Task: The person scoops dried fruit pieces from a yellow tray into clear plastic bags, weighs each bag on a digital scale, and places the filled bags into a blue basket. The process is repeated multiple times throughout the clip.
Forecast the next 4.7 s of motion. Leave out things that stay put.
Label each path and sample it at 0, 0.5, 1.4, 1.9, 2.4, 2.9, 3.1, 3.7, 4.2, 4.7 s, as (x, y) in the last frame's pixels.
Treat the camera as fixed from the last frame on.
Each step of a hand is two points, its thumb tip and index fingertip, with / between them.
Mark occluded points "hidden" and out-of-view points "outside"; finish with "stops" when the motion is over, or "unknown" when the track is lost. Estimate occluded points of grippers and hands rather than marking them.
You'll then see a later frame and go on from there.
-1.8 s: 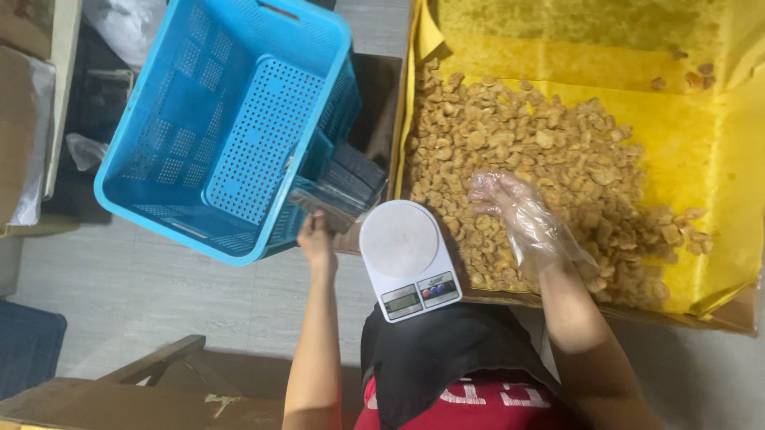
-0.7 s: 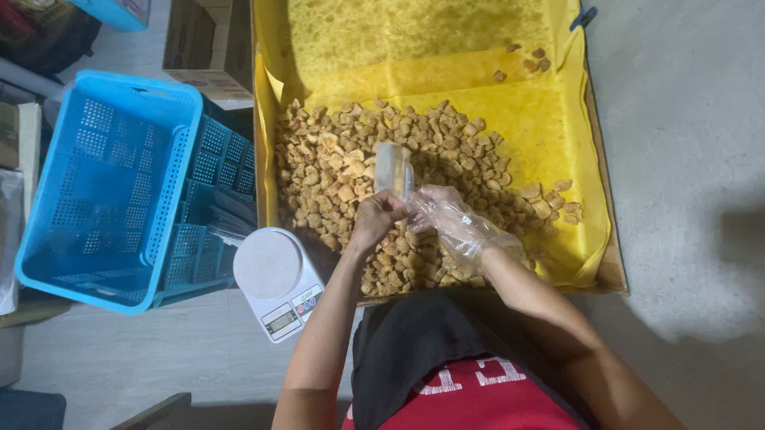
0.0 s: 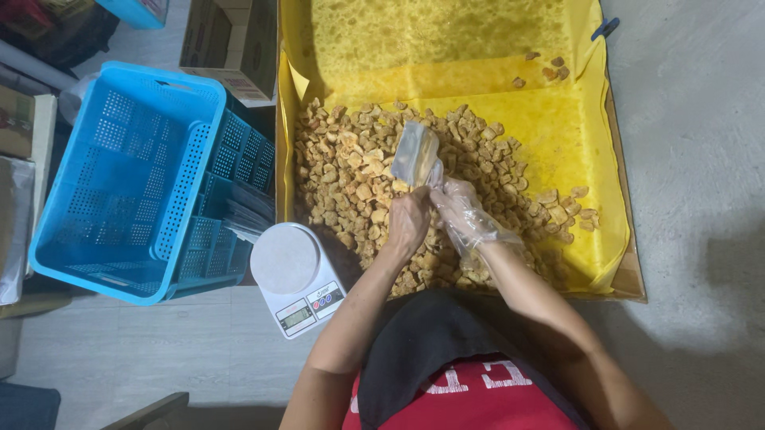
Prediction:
clear plastic bag with silver back: (416, 156) (418, 167) (429, 175) (409, 160) (428, 158) (430, 160) (426, 158) (423, 161) stops
left hand: (420, 193)/(428, 194) (418, 203)/(428, 187) (401, 189)/(395, 146) (358, 161)/(346, 150) (346, 152)/(359, 144) (353, 161)/(367, 155) (350, 159)/(367, 154) (355, 156)/(369, 154) (359, 158)/(369, 155) (362, 159)/(372, 159)
right hand: (432, 194)/(426, 193) (433, 197)/(427, 199) (434, 158)/(429, 165) (461, 168)/(466, 158) (505, 169)/(495, 159) (484, 160)/(488, 156) (484, 168)/(473, 164) (478, 185)/(484, 173) (479, 191)/(487, 178) (482, 184)/(478, 191)

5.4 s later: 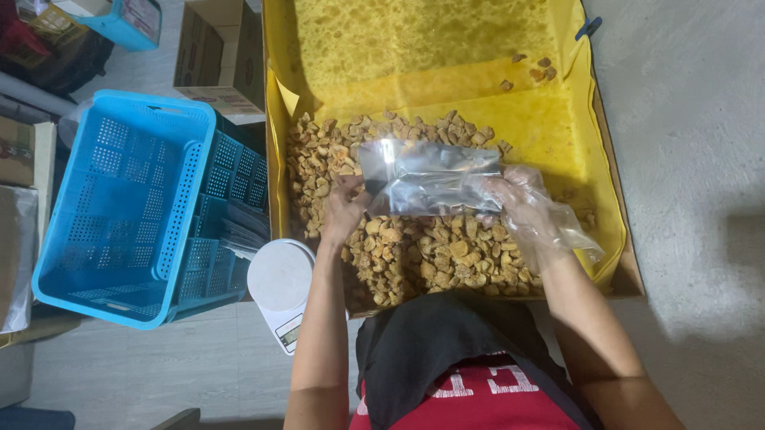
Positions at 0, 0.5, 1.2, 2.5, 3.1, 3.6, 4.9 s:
clear plastic bag with silver back: (430, 179) (439, 178) (379, 165) (395, 202) (453, 198) (461, 189) (398, 179)
handful of dried fruit pieces: hidden hidden hidden hidden (522, 167) (494, 162) hidden
left hand: (369, 188)/(371, 181) (363, 175)/(371, 183) (356, 173)/(379, 145) (359, 223)/(375, 183) (459, 213)/(441, 170) (485, 207)/(472, 161) (379, 196)/(388, 149)
right hand: (518, 189)/(494, 177) (502, 178)/(506, 169) (436, 259)/(428, 232) (540, 199)/(516, 227) (572, 129)/(508, 131) (555, 111)/(526, 110) (532, 230)/(509, 254)

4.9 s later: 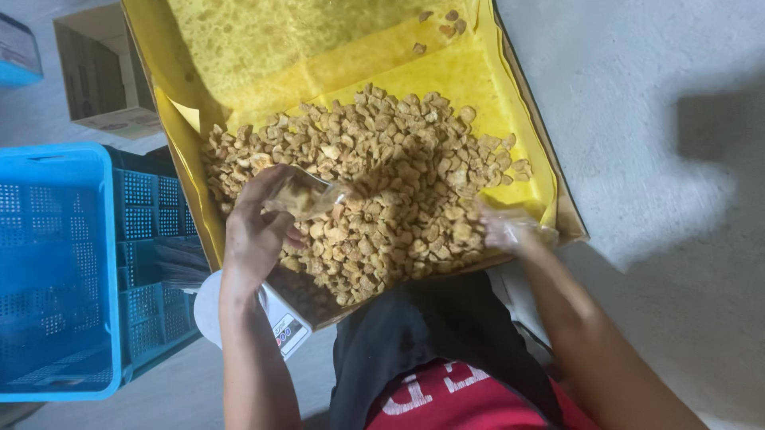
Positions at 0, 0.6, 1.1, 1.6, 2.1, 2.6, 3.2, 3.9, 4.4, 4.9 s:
clear plastic bag with silver back: (305, 198) (322, 213) (357, 195) (348, 214) (319, 215) (322, 221) (330, 217) (319, 218) (300, 219) (314, 217)
handful of dried fruit pieces: hidden (434, 192) (356, 176) hidden hidden hidden hidden hidden hidden hidden
left hand: (288, 221)/(285, 170) (315, 240)/(305, 185) (368, 212)/(347, 175) (338, 219)/(339, 192) (306, 240)/(305, 194) (299, 235)/(297, 211) (323, 242)/(321, 193) (305, 234)/(304, 193) (283, 236)/(287, 190) (314, 225)/(307, 186)
right hand: (472, 203)/(458, 229) (457, 151)/(424, 170) (376, 127)/(367, 121) (478, 114)/(478, 103) (475, 154)/(487, 146) (441, 222)/(450, 210) (397, 184)/(383, 163) (434, 157)/(440, 145) (449, 238)/(460, 236) (436, 193)/(417, 199)

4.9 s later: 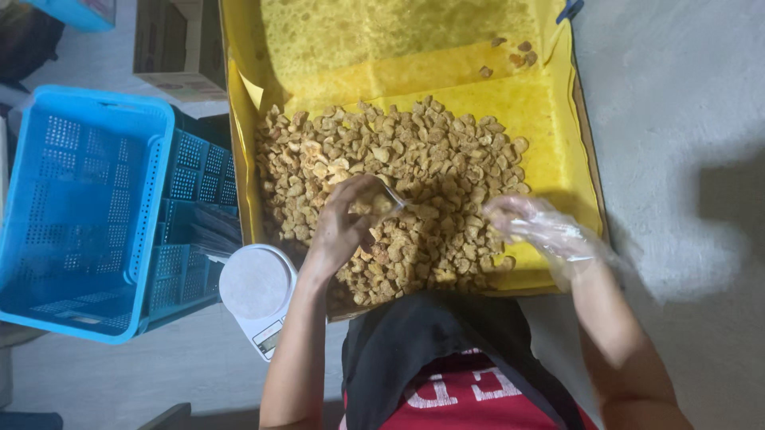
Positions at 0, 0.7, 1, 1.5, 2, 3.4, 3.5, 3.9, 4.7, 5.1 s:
clear plastic bag with silver back: (375, 203) (369, 194) (358, 207) (328, 213) (201, 275) (217, 209) (232, 178) (290, 118) (313, 154) (328, 157)
left hand: (373, 210)/(375, 171) (354, 216)/(359, 172) (337, 221)/(345, 179) (303, 230)/(303, 187) (171, 302)/(151, 265) (165, 202)/(161, 207) (169, 167)/(164, 178) (235, 101)/(232, 113) (261, 148)/(256, 116) (289, 164)/(281, 145)
right hand: (501, 205)/(475, 206) (443, 154)/(434, 138) (456, 165)/(443, 157) (443, 186)/(434, 175) (367, 205)/(367, 196) (341, 220)/(329, 214) (348, 209)/(327, 194) (374, 151)/(357, 150) (385, 159)/(372, 149) (389, 171)/(379, 145)

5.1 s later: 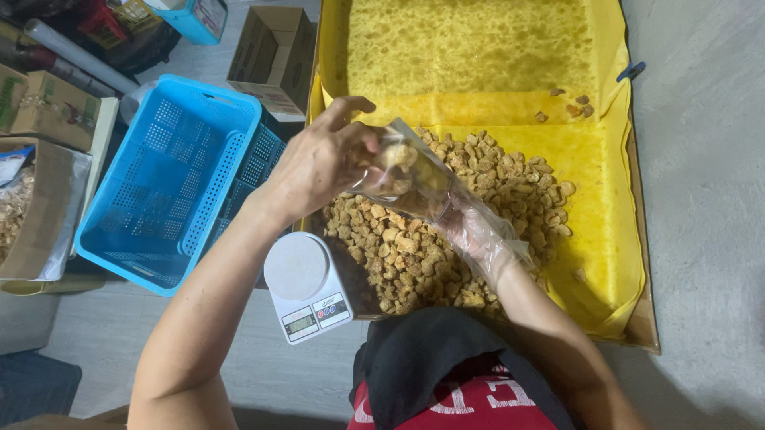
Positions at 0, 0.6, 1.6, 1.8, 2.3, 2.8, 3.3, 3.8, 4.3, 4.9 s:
clear plastic bag with silver back: (404, 173) (400, 175) (432, 280) (434, 282) (431, 280) (439, 278) (405, 285) (209, 209) (246, 201) (291, 210)
left hand: (380, 168)/(377, 150) (378, 159)/(378, 151) (394, 232)/(386, 234) (403, 234)/(394, 238) (414, 206)/(412, 204) (382, 237)/(377, 240) (356, 241)/(361, 220) (163, 222)/(163, 190) (221, 191)/(214, 174) (290, 184)/(285, 175)
right hand: (450, 198)/(445, 174) (444, 205)/(435, 185) (421, 211)/(410, 204) (419, 232)/(409, 226) (436, 214)/(428, 216) (439, 210)/(430, 208) (377, 222)/(366, 227) (296, 179)/(297, 185) (305, 187)/(308, 191) (283, 177)/(290, 184)

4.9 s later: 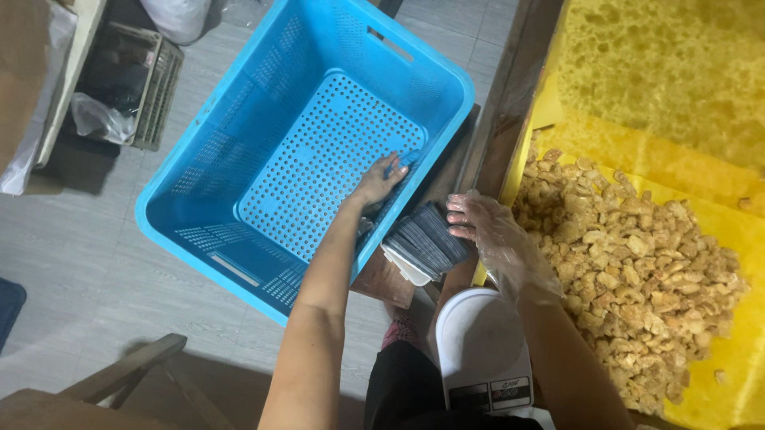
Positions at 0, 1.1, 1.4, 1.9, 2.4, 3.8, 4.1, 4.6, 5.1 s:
clear plastic bag with silver back: (385, 197) (348, 191) (348, 191) hidden hidden hidden hidden hidden hidden
clear plastic bag with silver back: hidden (392, 243) (394, 236) (504, 223) (655, 281) (723, 300) (681, 305) (763, 332) (712, 311)
left hand: (404, 171)/(392, 152) (391, 232)/(393, 246) (394, 236)/(389, 238) (523, 272)/(519, 270) (636, 312)/(633, 312) (636, 270)/(615, 224) (602, 256)/(583, 231) (611, 250)/(606, 234) (608, 257)/(607, 249)
right hand: (467, 198)/(454, 198) (549, 283)/(541, 259) (599, 296)/(573, 273) (636, 308)/(611, 281) (695, 329)/(667, 323) (750, 331)/(733, 305) outside outside outside

